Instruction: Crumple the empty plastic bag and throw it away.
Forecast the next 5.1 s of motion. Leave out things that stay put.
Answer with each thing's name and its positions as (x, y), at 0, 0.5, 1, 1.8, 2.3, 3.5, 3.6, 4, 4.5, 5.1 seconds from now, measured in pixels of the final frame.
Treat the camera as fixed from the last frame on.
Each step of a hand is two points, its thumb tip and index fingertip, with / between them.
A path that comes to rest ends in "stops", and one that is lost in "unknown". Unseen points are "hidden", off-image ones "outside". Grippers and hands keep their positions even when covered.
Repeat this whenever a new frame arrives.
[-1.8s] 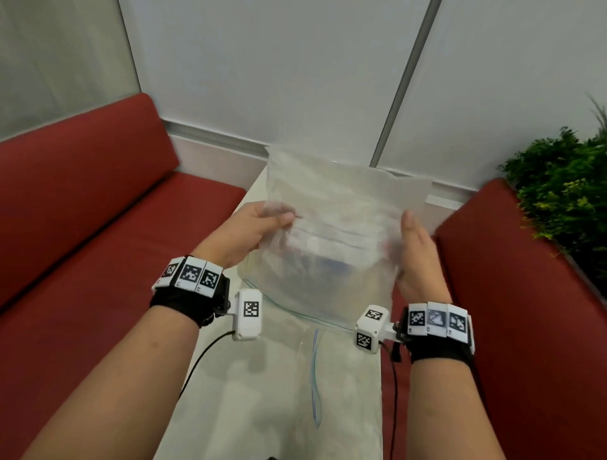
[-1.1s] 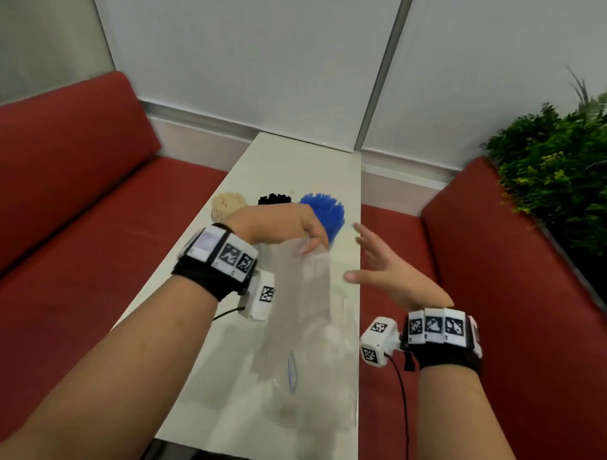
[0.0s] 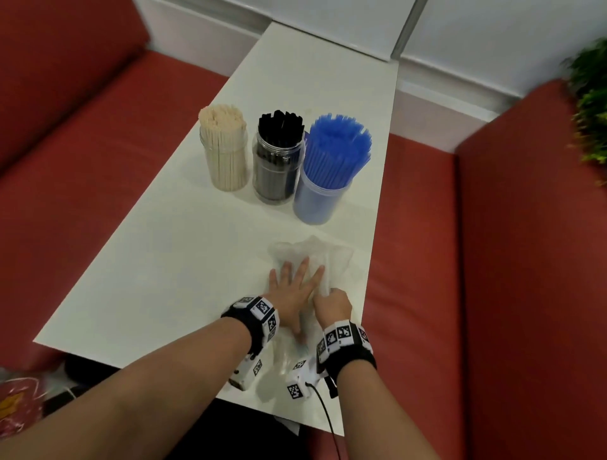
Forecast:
clear plastic bag: (311, 270) (230, 252) (51, 301) outside (20, 389) hidden hidden hidden hidden hidden
jar of wooden sticks: (224, 148) (224, 148) (224, 148) (224, 148) (224, 148) (224, 148) (224, 148) (224, 148) (231, 149) (248, 116)
cup of blue straws: (329, 169) (329, 169) (329, 169) (329, 169) (329, 169) (329, 169) (329, 169) (329, 169) (332, 174) (348, 140)
left hand: (299, 337)/(319, 266) (220, 263)/(228, 261) (72, 269)/(83, 264) outside outside/(26, 379) outside outside (200, 160)/(212, 150) (243, 157)/(205, 91) (255, 114)/(226, 60)
right hand: (318, 294)/(325, 297) (211, 266)/(241, 238) (33, 252)/(37, 269) outside (22, 374)/(38, 370) outside outside (244, 176)/(243, 160) (300, 180)/(342, 164) (319, 134)/(351, 127)

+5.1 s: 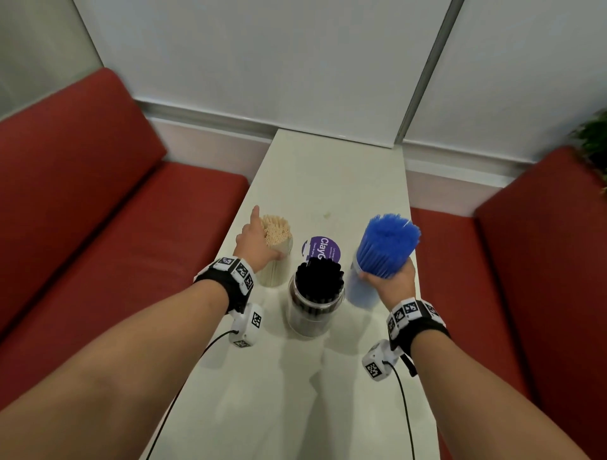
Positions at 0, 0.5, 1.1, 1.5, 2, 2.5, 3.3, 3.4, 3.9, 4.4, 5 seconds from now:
jar of black straws: (316, 296) (316, 296) (320, 274) (324, 241) (324, 241) (324, 241) (324, 241) (324, 241) (324, 241) (324, 241) (315, 241)
cup of blue straws: (381, 259) (381, 250) (383, 250) (383, 250) (386, 248) (386, 245) (388, 243) (392, 245) (388, 245) (388, 248) (393, 240)
left hand: (286, 257)/(252, 207) (255, 254)/(238, 216) (319, 296)/(306, 276) (328, 307)/(320, 309) (388, 216)/(359, 202) (397, 216)/(387, 212) (399, 223)/(386, 212) (391, 214)/(387, 202) (376, 220)/(369, 203) (383, 221)/(369, 198) (337, 248)/(302, 224)
right hand: (356, 270)/(386, 253) (361, 277)/(412, 264) (334, 301)/(343, 283) (359, 311)/(362, 309) (384, 264)/(423, 228) (374, 259)/(398, 223) (383, 253)/(404, 218) (401, 247)/(418, 215) (425, 228)/(428, 216) (418, 236)/(432, 219) (303, 223)/(317, 202)

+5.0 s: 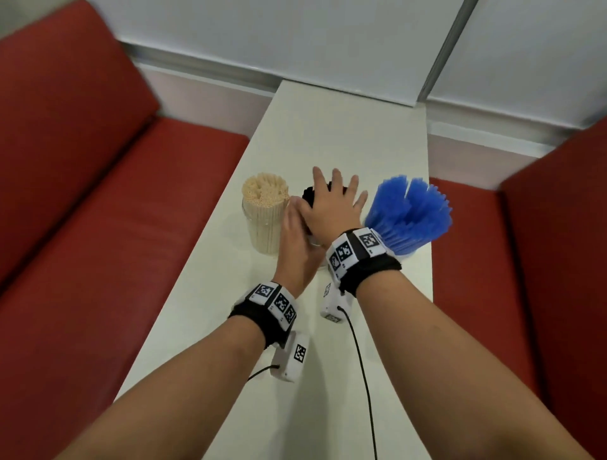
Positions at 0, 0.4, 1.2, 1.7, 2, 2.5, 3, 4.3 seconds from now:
jar of wooden sticks: (266, 212) (266, 212) (266, 212) (266, 212) (266, 212) (252, 204) (262, 200) (266, 202)
jar of black straws: (313, 216) (316, 208) (317, 204) (321, 210) (316, 206) (331, 210) stops
left hand: (338, 228)/(298, 196) (339, 228)/(308, 199) (330, 228)/(309, 195) (345, 231)/(309, 200) (322, 227)/(301, 195) (274, 232)/(237, 207) (255, 187)/(262, 188) (281, 205)/(257, 183)
right hand: (299, 195)/(317, 169) (304, 188)/(304, 180) (303, 198)/(307, 186) (329, 168)/(313, 158) (303, 199)/(318, 173) (231, 198)/(240, 160) (241, 186)/(245, 179) (251, 175)/(248, 154)

